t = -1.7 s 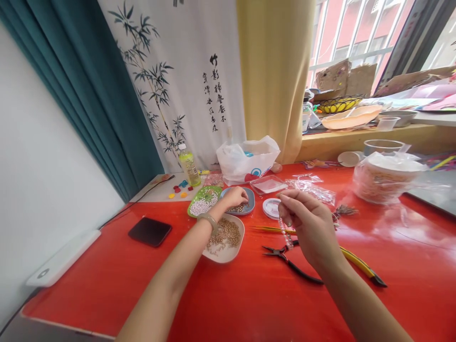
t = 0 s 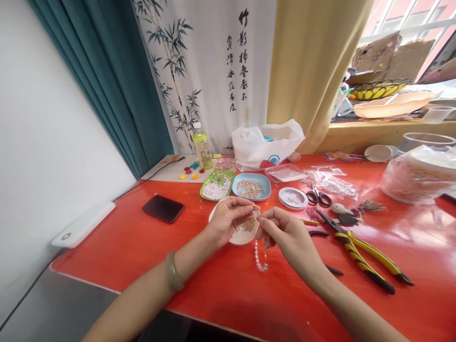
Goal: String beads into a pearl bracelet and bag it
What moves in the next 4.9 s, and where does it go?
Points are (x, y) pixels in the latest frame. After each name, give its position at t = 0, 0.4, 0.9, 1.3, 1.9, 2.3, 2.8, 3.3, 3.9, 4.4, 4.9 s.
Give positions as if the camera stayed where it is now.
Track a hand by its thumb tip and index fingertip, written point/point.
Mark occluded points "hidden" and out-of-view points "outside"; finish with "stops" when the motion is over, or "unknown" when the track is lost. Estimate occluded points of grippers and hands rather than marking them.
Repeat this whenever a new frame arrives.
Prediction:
pearl bracelet strand: (260, 253) (260, 253) (259, 252) (256, 245) (257, 249) (255, 250) (253, 248) (253, 242) (266, 244) (266, 241) (265, 241)
left hand: (254, 208)/(252, 206) (253, 208)/(251, 206) (255, 211)/(250, 207) (256, 212)/(252, 204) (260, 223)/(256, 210) (259, 228)/(258, 226) (256, 229)/(254, 227) (259, 231)/(255, 229) (271, 232)/(268, 228) (264, 223)/(263, 221) (257, 215)/(256, 221)
right hand: (260, 218)/(262, 226) (261, 218)/(262, 226) (259, 218)/(260, 227) (257, 212)/(261, 219) (258, 216)/(257, 219) (261, 213)/(264, 224) (265, 206)/(271, 223) (281, 198)/(285, 211) (263, 210)/(266, 220) (262, 212)/(261, 219) (261, 220)/(265, 231)

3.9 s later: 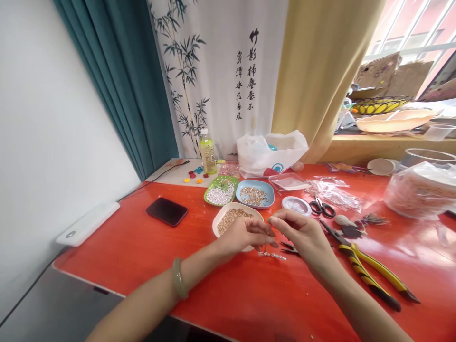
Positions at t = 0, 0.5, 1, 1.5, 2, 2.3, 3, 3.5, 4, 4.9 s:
pearl bracelet strand: (271, 253) (271, 249) (270, 249) (223, 243) (234, 248) (235, 250) (241, 239) stops
left hand: (277, 240)/(273, 236) (270, 231)/(268, 229) (263, 223)/(261, 228) (232, 219)/(230, 222) (242, 210)/(240, 213) (245, 213)/(243, 215) (228, 196)/(229, 196) (222, 178)/(227, 178) (225, 179)/(227, 179) (249, 192)/(247, 191)
right hand: (270, 218)/(271, 228) (268, 219)/(266, 227) (266, 228)/(269, 239) (276, 225)/(285, 232) (252, 191)/(248, 193) (252, 192)/(251, 195) (254, 189)/(252, 191) (253, 190)/(255, 194) (257, 194)/(259, 196) (270, 193)/(267, 193)

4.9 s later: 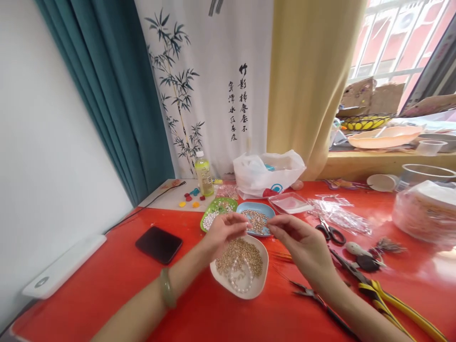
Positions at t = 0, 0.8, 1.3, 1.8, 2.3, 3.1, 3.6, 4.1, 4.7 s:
pearl bracelet strand: (241, 275) (241, 275) (241, 275) (241, 275) (241, 275) (241, 271) (251, 265) (248, 264) (239, 275)
left hand: (248, 224)/(246, 221) (263, 251)/(260, 248) (261, 252)/(259, 249) (263, 253)/(261, 247) (261, 256)/(261, 240) (239, 255)/(242, 256) (251, 253)/(256, 251) (246, 254)/(254, 247) (267, 271)/(265, 268)
right hand: (271, 228)/(268, 227) (276, 259)/(270, 263) (275, 259)/(270, 263) (269, 259)/(266, 265) (266, 257)/(261, 261) (268, 250)/(270, 253) (269, 248)/(273, 250) (273, 258)/(277, 258) (270, 265)/(273, 264)

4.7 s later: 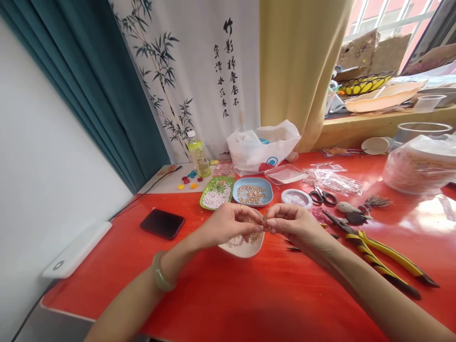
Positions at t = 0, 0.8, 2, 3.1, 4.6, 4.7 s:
black-handled needle-nose pliers: (297, 249) (297, 249) (297, 249) (297, 249) (315, 230) (300, 227)
left hand: (263, 229)/(262, 228) (256, 218)/(258, 219) (260, 218)/(264, 213) (271, 242)/(287, 231) (256, 237)/(256, 231) (254, 233)/(256, 231)
right hand: (266, 223)/(269, 223) (261, 229)/(266, 228) (261, 222)/(267, 222) (274, 237)/(261, 218) (311, 237)/(304, 236) (299, 238)/(287, 235)

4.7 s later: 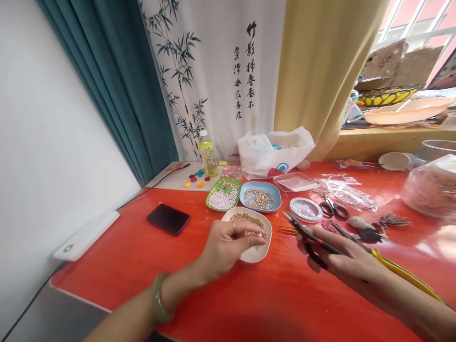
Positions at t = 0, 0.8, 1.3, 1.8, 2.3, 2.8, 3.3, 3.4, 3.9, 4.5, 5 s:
black-handled needle-nose pliers: (311, 239) (289, 249) (288, 250) (288, 252) (282, 247) (293, 249) (289, 257) (289, 257) (291, 257) (291, 259) (296, 256)
left hand: (264, 240)/(265, 237) (258, 235)/(261, 233) (256, 234)/(260, 229) (256, 235)/(262, 227) (257, 234)/(259, 234) (256, 227)/(259, 224) (257, 232)/(261, 225) (257, 232)/(261, 225) (258, 234)/(262, 226) (258, 237)/(261, 237) (262, 241)/(266, 238)
right hand: (310, 250)/(296, 246) (281, 258)/(268, 248) (283, 258)/(274, 253) (280, 258)/(269, 251) (290, 249)/(282, 236) (284, 253)/(277, 245) (291, 264)/(278, 269) (290, 264)/(280, 271) (288, 264)/(278, 271) (280, 265)/(272, 263) (286, 263)/(277, 259)

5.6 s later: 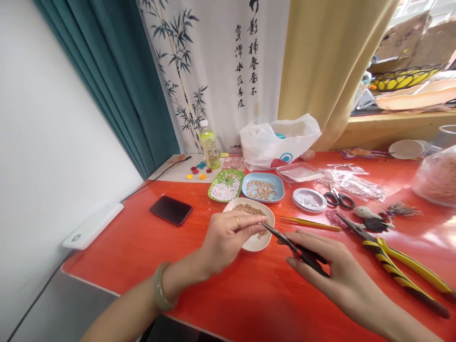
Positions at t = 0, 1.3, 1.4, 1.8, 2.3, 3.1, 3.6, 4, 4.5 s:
pearl bracelet strand: (260, 232) (260, 230) (260, 230) (260, 230) (261, 230) (252, 238) (251, 234) (252, 232) (255, 230)
left hand: (261, 227)/(268, 218) (264, 234)/(266, 225) (264, 234)/(266, 225) (264, 233)/(265, 224) (266, 233)/(269, 227) (263, 226)/(268, 229) (263, 221)/(264, 216) stops
right hand: (288, 256)/(275, 240) (295, 258)/(277, 244) (294, 256)/(277, 242) (292, 258)/(276, 241) (292, 258)/(276, 243) (299, 249)/(280, 232) (298, 246)/(283, 231) stops

